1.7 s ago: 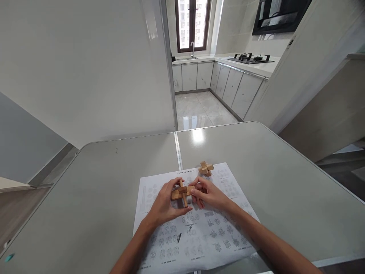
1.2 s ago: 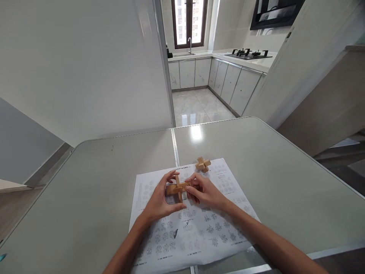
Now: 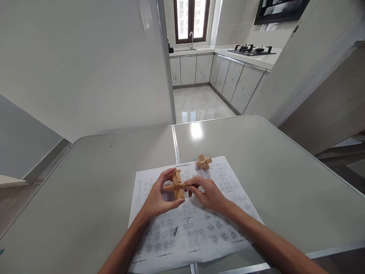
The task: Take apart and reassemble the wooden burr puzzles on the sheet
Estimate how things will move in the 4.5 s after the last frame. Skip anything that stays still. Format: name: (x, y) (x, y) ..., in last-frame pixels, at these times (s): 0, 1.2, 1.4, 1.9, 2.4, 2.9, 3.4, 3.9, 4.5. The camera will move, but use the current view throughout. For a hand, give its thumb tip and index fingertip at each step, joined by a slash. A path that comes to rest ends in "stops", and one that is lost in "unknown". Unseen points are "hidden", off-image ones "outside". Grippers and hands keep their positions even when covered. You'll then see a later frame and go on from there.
dark notched flat wooden piece: (180, 187) (187, 181) (189, 177) (184, 193) stops
flat wooden piece with closed slot: (174, 187) (176, 191) (173, 184) (169, 182) (177, 187) (177, 189) (177, 191) (177, 192) (177, 194)
C-shaped flat wooden piece: (178, 186) (177, 188) (171, 184) (170, 182) (177, 187) (176, 184) stops
left hand: (183, 199)/(177, 170) (183, 197)/(174, 174) (179, 192)/(164, 169) (178, 189)/(163, 166) (184, 199)/(172, 170) (183, 196)/(174, 170) (181, 195)/(176, 172) stops
right hand: (188, 187)/(185, 188) (191, 187)/(186, 170) (189, 184)/(189, 167) (184, 206)/(178, 181) (188, 187)/(183, 184) (187, 187)/(183, 188) (187, 189)/(185, 191) (188, 190)/(186, 192) (187, 192)/(185, 194)

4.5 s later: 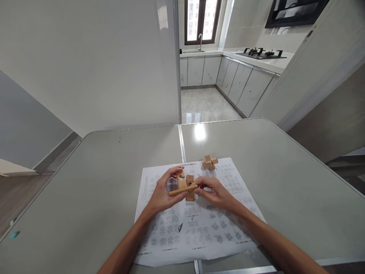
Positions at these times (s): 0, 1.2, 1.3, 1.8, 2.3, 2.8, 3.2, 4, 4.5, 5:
dark notched flat wooden piece: (190, 190) (190, 190) (190, 190) (190, 190) (190, 190) (181, 189) (161, 178) (152, 179) stops
flat wooden piece with closed slot: (184, 190) (199, 189) (199, 190) (197, 194) (199, 193) (187, 187) (165, 175) (157, 173) stops
C-shaped flat wooden piece: (181, 181) (176, 176) (178, 177) (181, 187) (182, 191) (176, 192) (167, 190) (146, 184) stops
small pale wooden burr puzzle: (210, 162) (210, 162) (210, 162) (210, 162) (210, 162) (210, 162) (210, 162) (199, 169) (191, 186) (186, 181)
left hand: (187, 191)/(184, 170) (177, 177)/(175, 184) (178, 178)/(175, 186) (182, 186)/(174, 197) (196, 204)/(192, 177) (191, 195)/(187, 172) (169, 175)/(164, 166) (176, 178)/(177, 174) (189, 186)/(193, 179) (191, 189)/(183, 168)
right hand: (193, 189)/(191, 191) (202, 170)/(197, 177) (201, 171)/(197, 179) (196, 179)/(195, 179) (197, 176)/(195, 177) (196, 178)/(193, 176) (199, 175)/(195, 174) (201, 170)/(198, 172) (195, 188)/(196, 193) (192, 183)/(190, 182)

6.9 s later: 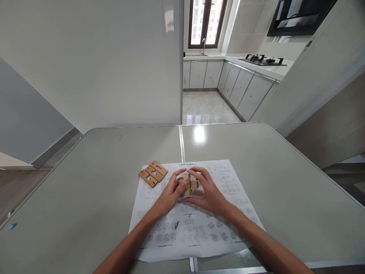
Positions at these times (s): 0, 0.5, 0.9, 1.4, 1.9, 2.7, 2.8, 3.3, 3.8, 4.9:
small pale wooden burr puzzle: (189, 184) (189, 180) (186, 180) (187, 183) (189, 182) (188, 184) (189, 184) (188, 187) (182, 188) (140, 191)
left hand: (185, 180)/(187, 170) (175, 172)/(180, 167) (167, 167)/(174, 167) (182, 177)/(182, 169) (194, 194)/(183, 170) (191, 196)/(188, 176) (193, 198)/(189, 175) (193, 198)/(189, 174) (186, 199)/(182, 177) (135, 182)/(128, 177)
right hand: (185, 197)/(187, 172) (189, 189)/(193, 170) (188, 190)/(188, 170) (191, 185)/(185, 180) (202, 170)/(197, 173) (196, 176)/(194, 177) (195, 177)/(193, 177) (195, 178)/(191, 175) (194, 179)/(190, 177) (194, 182)/(190, 181)

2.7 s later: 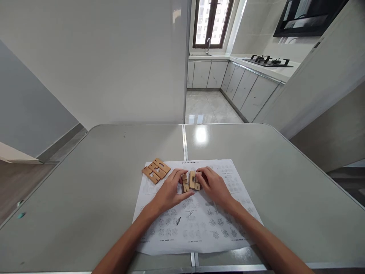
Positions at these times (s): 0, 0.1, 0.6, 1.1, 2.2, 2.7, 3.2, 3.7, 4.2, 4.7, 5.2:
dark notched flat wooden piece: (156, 170) (156, 170) (156, 170) (156, 170) (156, 170) (156, 170) (156, 170) (156, 170) (160, 171) (169, 171) (186, 172)
flat wooden piece with closed slot: (162, 165) (162, 165) (162, 165) (162, 165) (162, 165) (162, 165) (162, 165) (162, 165) (164, 167) (174, 168) (197, 176)
C-shaped flat wooden piece: (151, 175) (151, 175) (151, 175) (151, 175) (151, 175) (151, 175) (151, 175) (151, 175) (155, 173) (164, 176) (180, 181)
small pale wooden burr puzzle: (190, 181) (191, 181) (190, 185) (184, 185) (143, 186) stops
left hand: (193, 193)/(190, 173) (194, 195)/(191, 172) (195, 195)/(191, 172) (188, 196)/(184, 174) (138, 177)/(132, 173) (133, 165)/(134, 166) (134, 166)/(136, 168) (135, 167)/(135, 168) (162, 177)/(158, 164) (172, 180)/(172, 167) (188, 192)/(185, 165)
right hand: (198, 174)/(196, 175) (197, 174)/(195, 174) (198, 175)/(193, 173) (196, 177)/(192, 174) (196, 180)/(192, 179) (195, 181)/(193, 181) (195, 181)/(193, 183) (195, 180)/(192, 184) (195, 179)/(192, 183) (196, 178)/(192, 180) (193, 185)/(192, 165)

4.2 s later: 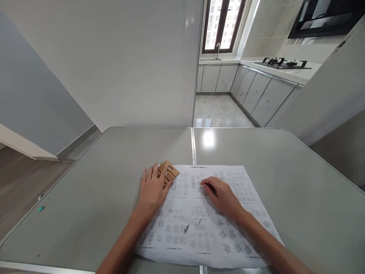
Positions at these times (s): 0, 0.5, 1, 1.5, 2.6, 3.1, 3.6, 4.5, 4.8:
dark notched flat wooden piece: (169, 174) (178, 174) (197, 176) (202, 176) stops
flat wooden piece with closed slot: (173, 170) (183, 171) (207, 181) (209, 180) (211, 179) (208, 180) (205, 184) (192, 174) (188, 170)
C-shaped flat wooden piece: (164, 176) (172, 179) (189, 184) (187, 182) (200, 180) (201, 184) (203, 186) (191, 176) (187, 174)
left hand: (170, 180)/(167, 166) (181, 184)/(181, 171) (197, 198)/(195, 169) (190, 188)/(187, 174) (195, 178)/(191, 191) (195, 180)/(188, 193) (197, 181)/(196, 195) (192, 175)/(194, 184) (189, 172)/(191, 179)
right hand: (205, 185)/(202, 188) (206, 184)/(202, 185) (203, 191)/(202, 170) (203, 190)/(206, 169) (206, 192)/(211, 169) (209, 196)/(206, 168) (204, 205)/(203, 173) (207, 185)/(205, 172) (201, 193)/(201, 173)

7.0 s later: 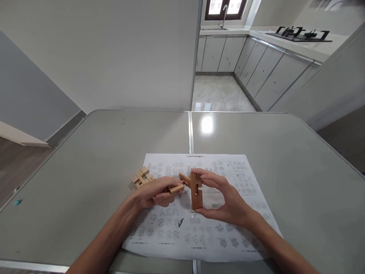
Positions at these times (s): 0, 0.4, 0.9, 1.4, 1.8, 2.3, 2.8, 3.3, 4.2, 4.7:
dark notched flat wooden piece: (196, 190) (195, 191) (193, 191) (190, 167) (196, 170) (196, 172) (198, 175) (198, 181) (200, 179) (207, 179)
flat wooden piece with closed slot: (186, 180) (185, 178) (185, 179) (185, 166) (193, 172) (191, 173) (193, 173) (194, 175) (197, 176) (202, 172)
C-shaped flat wooden piece: (178, 188) (178, 188) (179, 193) (182, 175) (192, 181) (192, 181) (194, 178) (197, 175) (199, 175) (207, 176)
left hand: (185, 184)/(169, 194) (186, 181)/(169, 195) (187, 184)/(173, 196) (184, 171)/(180, 184) (191, 177)/(186, 190) (192, 178)/(190, 188) (194, 178)/(194, 187) (196, 186)/(197, 195) (197, 187)/(194, 198) (195, 180)/(195, 191)
right hand: (199, 209)/(201, 178) (198, 211)/(198, 183) (197, 206)/(191, 183) (202, 184)/(201, 173) (204, 181)/(202, 179) (205, 183)/(199, 182) (203, 182)/(200, 179) (198, 185)/(198, 177) (196, 189)/(196, 166) (200, 186)/(197, 173)

